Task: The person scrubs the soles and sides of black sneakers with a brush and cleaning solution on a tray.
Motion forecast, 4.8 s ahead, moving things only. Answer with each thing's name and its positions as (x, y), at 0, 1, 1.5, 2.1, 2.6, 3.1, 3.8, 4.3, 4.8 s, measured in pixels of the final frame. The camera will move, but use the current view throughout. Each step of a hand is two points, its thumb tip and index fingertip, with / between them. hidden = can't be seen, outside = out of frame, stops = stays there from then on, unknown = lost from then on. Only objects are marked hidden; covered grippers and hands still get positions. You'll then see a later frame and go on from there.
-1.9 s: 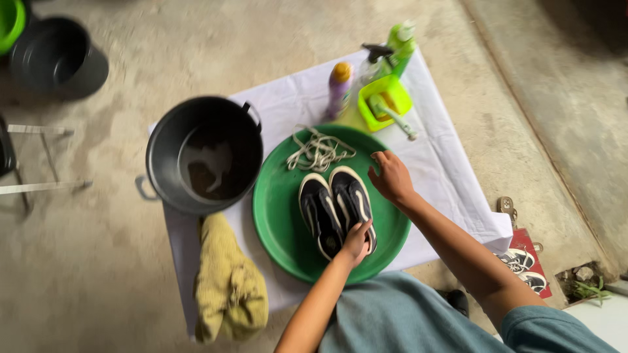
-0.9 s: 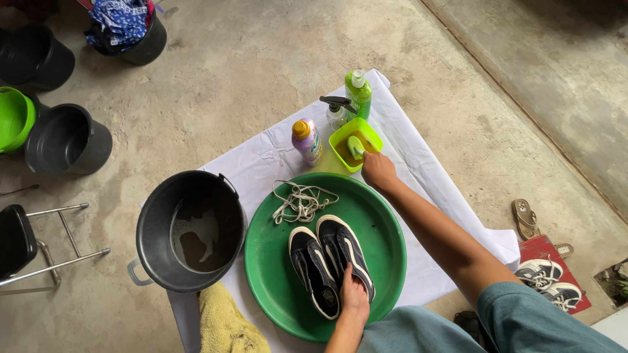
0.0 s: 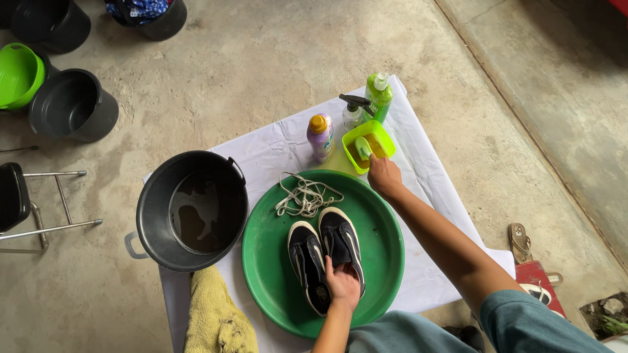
black sneaker with white sole: (341, 247) (343, 241) (332, 240) (324, 236) (328, 236) (342, 238) (328, 230) (332, 230) (344, 249)
pale green scrub brush: (369, 155) (379, 196) (371, 276) (367, 280) (365, 280) (366, 274) (374, 297) (365, 291) (367, 269)
left hand: (326, 256)/(349, 251) (317, 251)/(339, 235) (329, 248)/(332, 230) (331, 251)/(329, 231) (324, 245)/(334, 228) (329, 249)/(340, 228) (317, 249)/(326, 229) (316, 243)/(338, 228) (320, 259)/(339, 237)
right hand: (372, 160)/(373, 165) (394, 218)/(390, 198) (392, 298)/(385, 271) (389, 302)/(381, 278) (392, 305)/(377, 280) (393, 299)/(376, 272) (403, 318)/(385, 290) (396, 316)/(378, 288) (396, 298)/(381, 272)

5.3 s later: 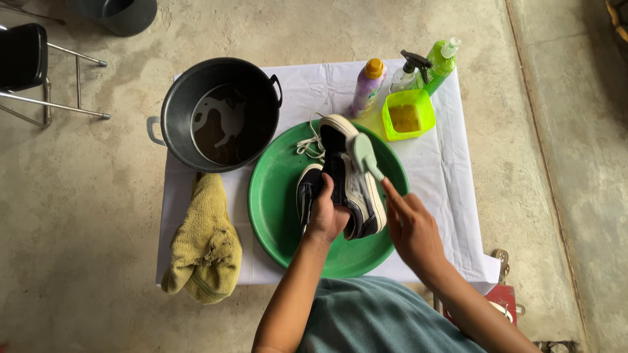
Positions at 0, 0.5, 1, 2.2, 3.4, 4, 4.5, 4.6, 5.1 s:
black sneaker with white sole: (350, 176) (344, 174) (335, 164) (344, 171) (328, 170) (331, 166) (342, 168) (330, 162) (335, 161)
pale green scrub brush: (376, 172) (370, 179) (370, 207) (374, 194) (384, 211) (376, 218) (383, 194) (379, 212) (375, 189)
left hand: (325, 174)/(348, 165) (321, 177)/(343, 166) (315, 170)/(339, 159) (342, 199)/(358, 177) (339, 196)/(346, 175) (332, 184)/(351, 178) (339, 187)/(358, 184) (329, 181)/(351, 179) (333, 181)/(349, 174)
right hand: (389, 212)/(384, 182) (383, 214)/(379, 185) (385, 239)/(379, 210) (390, 225)/(382, 195) (405, 241)/(394, 214) (395, 249)/(385, 219) (398, 227)/(392, 198) (397, 247)/(389, 217) (390, 222)/(384, 195)

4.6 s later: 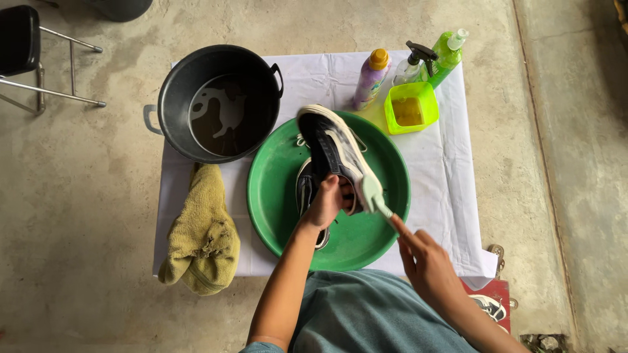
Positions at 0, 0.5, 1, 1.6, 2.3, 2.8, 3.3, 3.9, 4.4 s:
black sneaker with white sole: (335, 156) (340, 155) (348, 160) (328, 152) (335, 148) (356, 174) (343, 160) (343, 165) (350, 161)
pale green scrub brush: (384, 209) (381, 186) (387, 198) (392, 210) (383, 191) (393, 174) (401, 215) (383, 176) (395, 203)
left hand: (333, 176)/(355, 174) (337, 176)/(354, 169) (344, 178)/(356, 165) (336, 185)/(340, 147) (337, 173)/(339, 139) (366, 208)/(371, 176) (353, 189)/(357, 158) (357, 199)/(357, 164) (341, 174)/(351, 152)
right hand: (401, 245)/(394, 214) (395, 220)/(390, 192) (399, 235)/(396, 205) (404, 241)/(402, 212) (393, 227)/(391, 197) (404, 206)/(402, 177) (416, 249)/(412, 218) (395, 204)/(391, 176) (406, 240)/(404, 212)

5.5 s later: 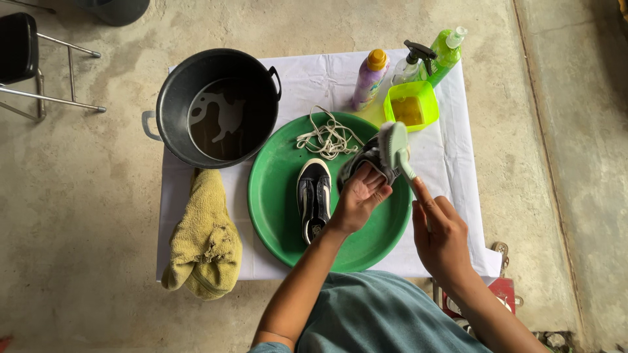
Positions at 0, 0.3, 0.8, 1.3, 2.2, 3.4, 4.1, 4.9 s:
black sneaker with white sole: (369, 162) (352, 149) (363, 161) (359, 159) (356, 162) (349, 158) (340, 156) (345, 162)
pale green scrub brush: (406, 168) (399, 194) (387, 195) (386, 186) (387, 195) (382, 196) (377, 207) (375, 203)
left hand: (391, 189)/(390, 164) (354, 182)/(361, 148) (356, 192)/(368, 159) (352, 190)/(361, 157) (354, 170)/(359, 154) (341, 160)/(344, 146) (343, 169)/(341, 155) (319, 164)/(335, 153)
right hand: (415, 207)/(416, 178) (413, 228)/(410, 198) (401, 231)/(397, 201) (397, 221)/(396, 194) (394, 218)/(395, 195) (391, 226)/(391, 199) (387, 231)/(385, 206) (383, 226)/(381, 203)

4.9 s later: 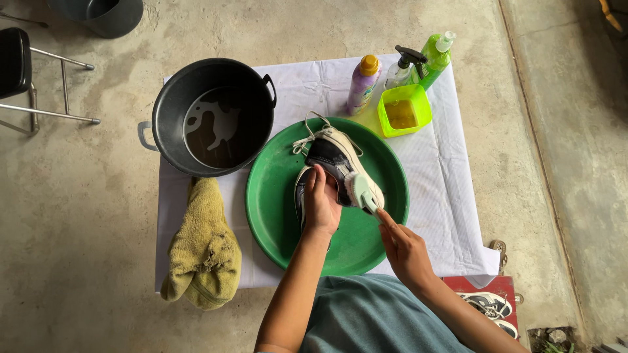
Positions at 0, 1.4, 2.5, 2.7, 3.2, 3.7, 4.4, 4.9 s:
black sneaker with white sole: (341, 167) (353, 180) (352, 173) (364, 189) (346, 179) (346, 166) (351, 184) (358, 181)
pale green scrub brush: (373, 206) (367, 188) (377, 201) (380, 186) (390, 194) (386, 187) (388, 137) (399, 114)
left hand: (316, 169)/(331, 158) (328, 179)/(344, 171) (343, 179)/(355, 171) (349, 193)/(359, 176) (360, 197)/(367, 192) (364, 190)/(364, 175) (350, 193)/(350, 184) (362, 198)/(360, 188)
right hand: (381, 229)/(379, 206) (377, 214)/(375, 191) (390, 229)/(389, 205) (392, 215)/(390, 191) (402, 220)/(401, 194) (396, 215)/(394, 188) (393, 173)/(399, 141) (404, 121)/(403, 122)

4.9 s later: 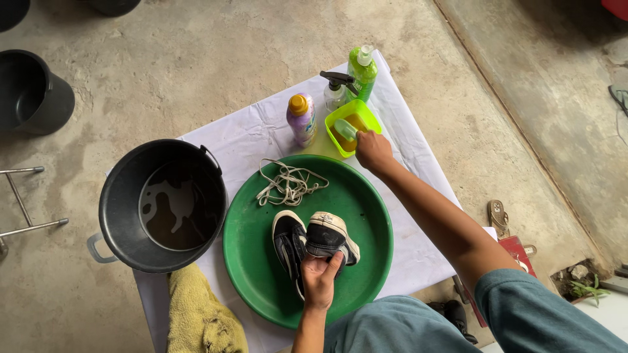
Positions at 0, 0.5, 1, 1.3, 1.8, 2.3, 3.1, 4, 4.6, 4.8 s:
black sneaker with white sole: (331, 238) (331, 240) (327, 245) (328, 244) (305, 250) (308, 252) (294, 256) (309, 263) (314, 264) (310, 260)
pale green scrub brush: (354, 136) (354, 137) (361, 163) (359, 246) (366, 292) (347, 270) (361, 292) (336, 274) (314, 267) (320, 274)
left hand: (340, 256)/(335, 245) (331, 249)/(334, 245) (319, 246)/(323, 251) (320, 242)/(321, 257) (284, 257)/(296, 252) (280, 260)/(293, 242) (264, 276)/(277, 253) (301, 267)/(300, 249) (322, 270)/(313, 243) (313, 265)/(303, 241)
right hand: (362, 142)/(361, 142) (362, 144)/(364, 146) (369, 177)/(371, 163) (378, 268)/(374, 246) (386, 313)/(377, 292) (368, 293)/(361, 273) (383, 309)/(372, 290) (362, 298)/(353, 278) (343, 291)/(331, 267) (350, 297)/(339, 274)

